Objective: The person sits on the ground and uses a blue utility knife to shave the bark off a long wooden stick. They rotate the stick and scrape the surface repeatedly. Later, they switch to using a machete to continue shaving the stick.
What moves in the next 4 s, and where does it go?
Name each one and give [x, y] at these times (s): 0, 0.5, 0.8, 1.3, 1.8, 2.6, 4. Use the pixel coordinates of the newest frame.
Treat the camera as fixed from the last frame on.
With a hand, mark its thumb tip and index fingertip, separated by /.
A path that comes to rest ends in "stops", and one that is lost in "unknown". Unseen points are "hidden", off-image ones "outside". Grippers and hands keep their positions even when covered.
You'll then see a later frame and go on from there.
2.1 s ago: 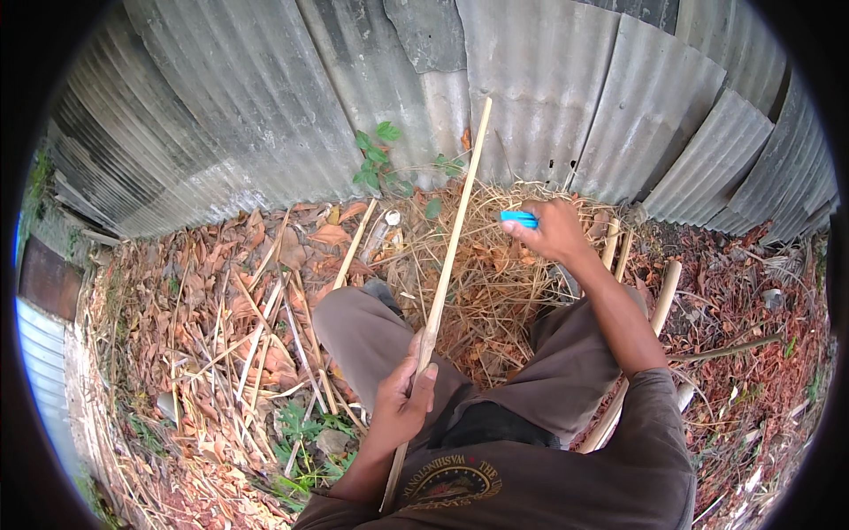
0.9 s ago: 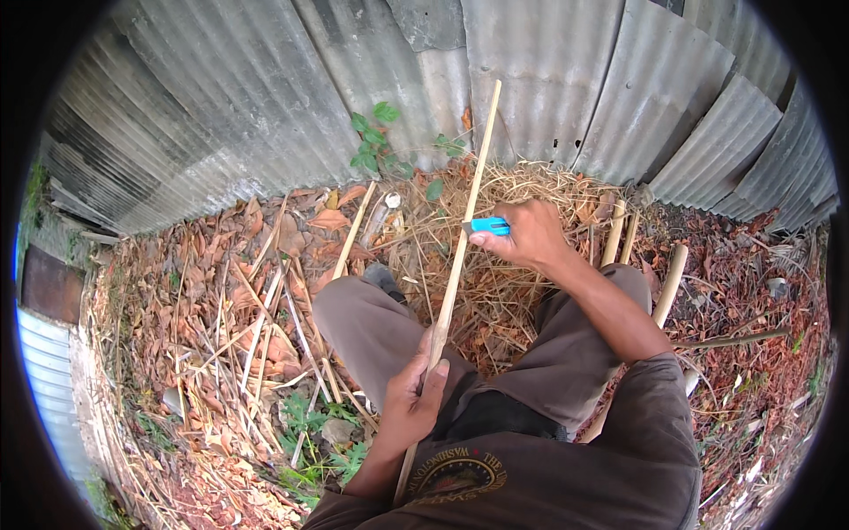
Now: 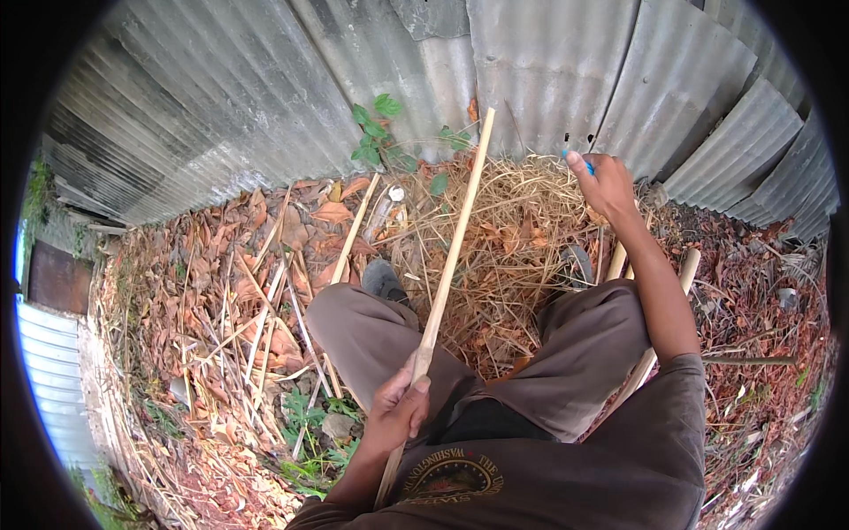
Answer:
long pale wooden stick: [436, 315] [445, 310] [437, 315] [442, 316] [452, 330] [456, 309] [422, 299]
blue utility knife: [584, 163] [504, 204] [485, 244] [508, 169] [596, 146] [526, 172] [482, 233]
left hand: [426, 386]/[427, 352] [431, 376]/[446, 339] [424, 381]/[440, 344] [423, 388]/[440, 350] [426, 414]/[443, 383] [435, 372]/[449, 338] [412, 354]/[422, 324]
right hand: [564, 153]/[586, 177] [484, 211]/[526, 208] [468, 253]/[511, 238] [484, 176]/[523, 169] [570, 127]/[590, 161] [496, 183]/[537, 177] [474, 246]/[498, 226]

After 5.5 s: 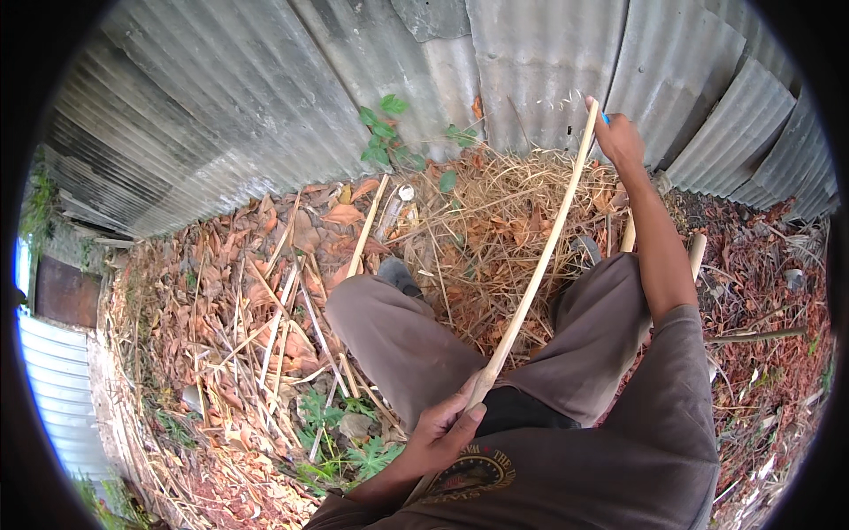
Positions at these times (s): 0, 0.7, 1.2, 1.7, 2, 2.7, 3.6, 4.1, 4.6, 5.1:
long pale wooden stick: [515, 325] [459, 281] [472, 294] [479, 312] [477, 317] [446, 308] [466, 293] [465, 306] [456, 310] [522, 322]
blue utility knife: [605, 118] [529, 188] [520, 203] [541, 178] [543, 160] [497, 185] [506, 219] [519, 177] [505, 183] [522, 172]
left hand: [480, 402]/[480, 361] [458, 346]/[447, 309] [464, 367]/[455, 334] [465, 386]/[463, 350] [456, 386]/[463, 351] [438, 376]/[442, 341] [448, 359]/[451, 328] [452, 371]/[449, 337] [449, 376]/[442, 341] [470, 410]/[473, 373]
right hand: [580, 101]/[599, 138] [501, 206]/[535, 207] [503, 204]/[541, 205] [523, 182]/[557, 192] [514, 181]/[552, 189] [481, 199]/[519, 184] [492, 229]/[531, 219] [494, 196]/[538, 201] [482, 207]/[524, 201] [598, 116]/[610, 154]

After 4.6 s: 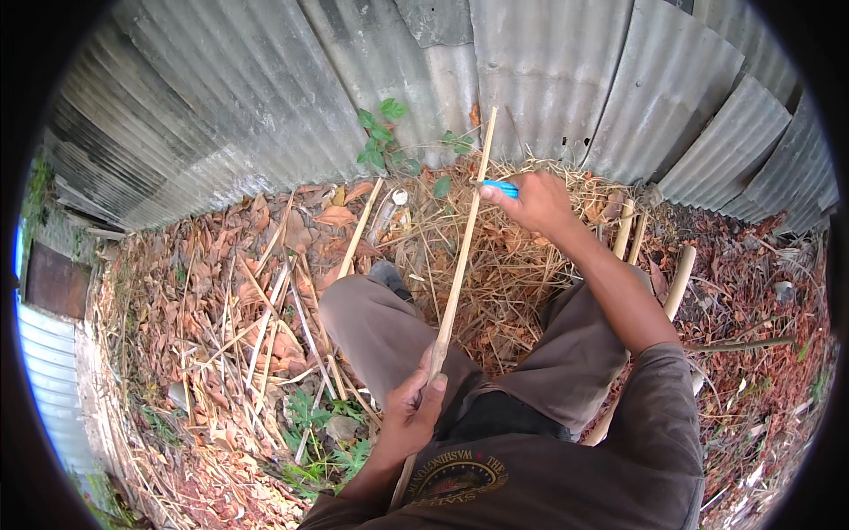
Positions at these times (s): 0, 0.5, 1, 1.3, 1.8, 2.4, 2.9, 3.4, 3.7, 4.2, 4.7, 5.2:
long pale wooden stick: [450, 313] [515, 326] [346, 126] [350, 88] [364, 112] [403, 110] [410, 120] [477, 263] [473, 288] [474, 307] [446, 337] [434, 292]
blue utility knife: [501, 189] [519, 180] [536, 171] [591, 132] [550, 174] [504, 233] [537, 188] [541, 197] [519, 227] [539, 162] hidden hidden
left hand: [441, 378]/[435, 344] [462, 413]/[465, 376] [353, 127]/[372, 124] [386, 89]/[400, 97] [403, 112]/[414, 116] [444, 139]/[458, 139] [408, 49]/[427, 80] [483, 215]/[484, 241] [475, 254]/[479, 280] [471, 295]/[472, 326] [441, 347]/[448, 365] [445, 258]/[454, 272]
right hand: [478, 213]/[519, 208] [596, 128]/[606, 166] [515, 163]/[538, 184] [582, 134]/[587, 165] [525, 183]/[548, 173] [493, 247]/[503, 243] [511, 202]/[526, 204] [519, 204]/[545, 203] [499, 239]/[536, 230] [518, 165]/[554, 173] [651, 170]/[648, 203] [560, 389]/[560, 395]

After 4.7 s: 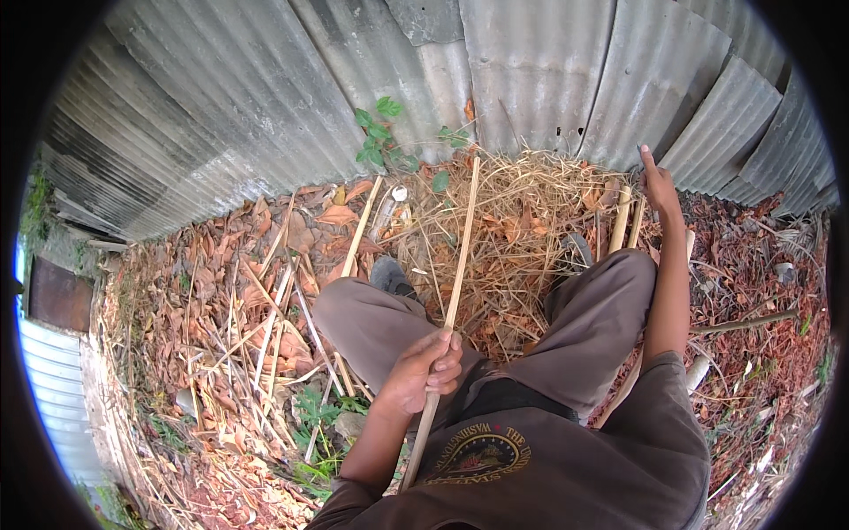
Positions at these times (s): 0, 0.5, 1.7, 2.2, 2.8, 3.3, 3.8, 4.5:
long pale wooden stick: [448, 325] [435, 279] [446, 175] [453, 173] [410, 140] [405, 185] [412, 178] [445, 190]
machete with dark blade: hidden [622, 425] [622, 425] [630, 426] [704, 280] [419, 227] [436, 225] [432, 214]
left hand: [445, 334]/[452, 352] [444, 246]/[453, 260] [402, 94]/[422, 108] [376, 25]/[396, 39] [295, 12]/[314, 35] [312, 113]/[325, 158] [329, 157]/[346, 190] [361, 182]/[355, 197]
right hand: [642, 154]/[641, 188] [566, 379]/[566, 385] [599, 441]/[600, 449] [610, 438]/[610, 446] [656, 344]/[669, 322] [427, 311]/[431, 287] [452, 300]/[454, 283] [450, 292]/[455, 269]

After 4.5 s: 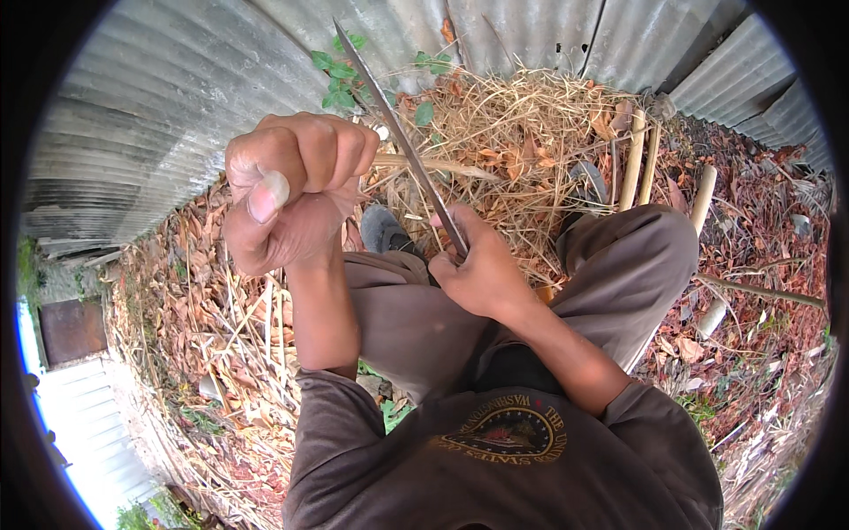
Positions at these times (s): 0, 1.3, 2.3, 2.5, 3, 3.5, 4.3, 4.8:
long pale wooden stick: [411, 162] [367, 159] [369, 164] [376, 165] [364, 171] [364, 170] [378, 165] [395, 154]
machete with dark blade: [414, 162] [472, 190] [467, 181] [465, 176] [476, 199] [477, 199] [463, 201] [466, 178]
left hand: [260, 195]/[277, 200] [262, 136]/[264, 164] [267, 153]/[269, 178] [270, 154]/[273, 180] [264, 158]/[267, 183] [256, 154]/[260, 181] [242, 173]/[252, 187] [259, 188]/[269, 191]
right hand: [448, 255]/[451, 224] [510, 207]/[476, 236] [477, 235]/[491, 211] [472, 236]/[488, 208] [485, 254]/[499, 247] [490, 245]/[501, 235] [465, 250]/[478, 258] [472, 256]/[486, 264]

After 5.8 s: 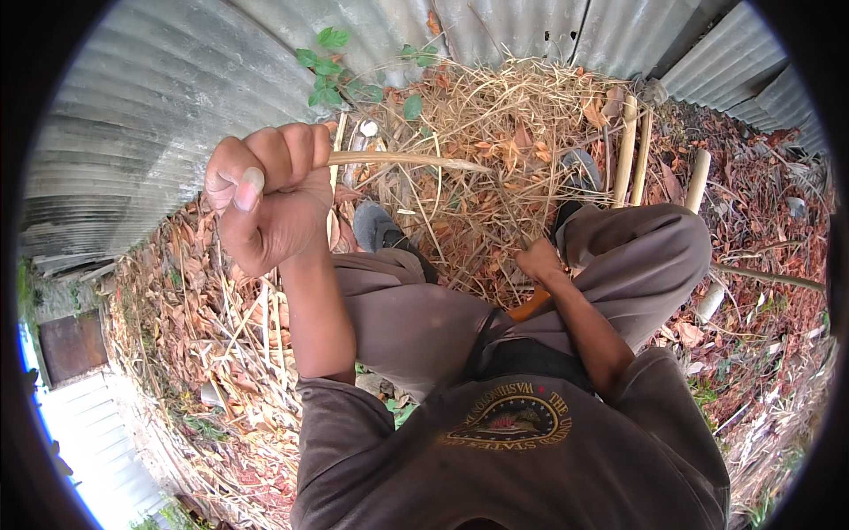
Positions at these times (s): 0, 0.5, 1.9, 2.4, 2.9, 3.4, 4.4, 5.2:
long pale wooden stick: [395, 158] [389, 145] [397, 152] [392, 144] [387, 148] [395, 146] [392, 134] [394, 130]
machete with dark blade: [508, 209] [466, 256] [447, 181] [455, 179] [420, 157] [465, 162] [468, 178] [484, 141]
left hand: [253, 189]/[256, 195] [231, 148]/[252, 165] [216, 131]/[255, 175] [216, 117]/[253, 160] [223, 111]/[258, 155] [232, 111]/[271, 160] [226, 95]/[280, 101] [269, 73]/[303, 110]
right hand: [509, 252]/[520, 261] [488, 300]/[494, 297] [465, 240]/[471, 245] [486, 238]/[497, 236] [464, 228]/[480, 235] [489, 222]/[497, 230] [491, 240]/[498, 250] [488, 239]/[498, 251]

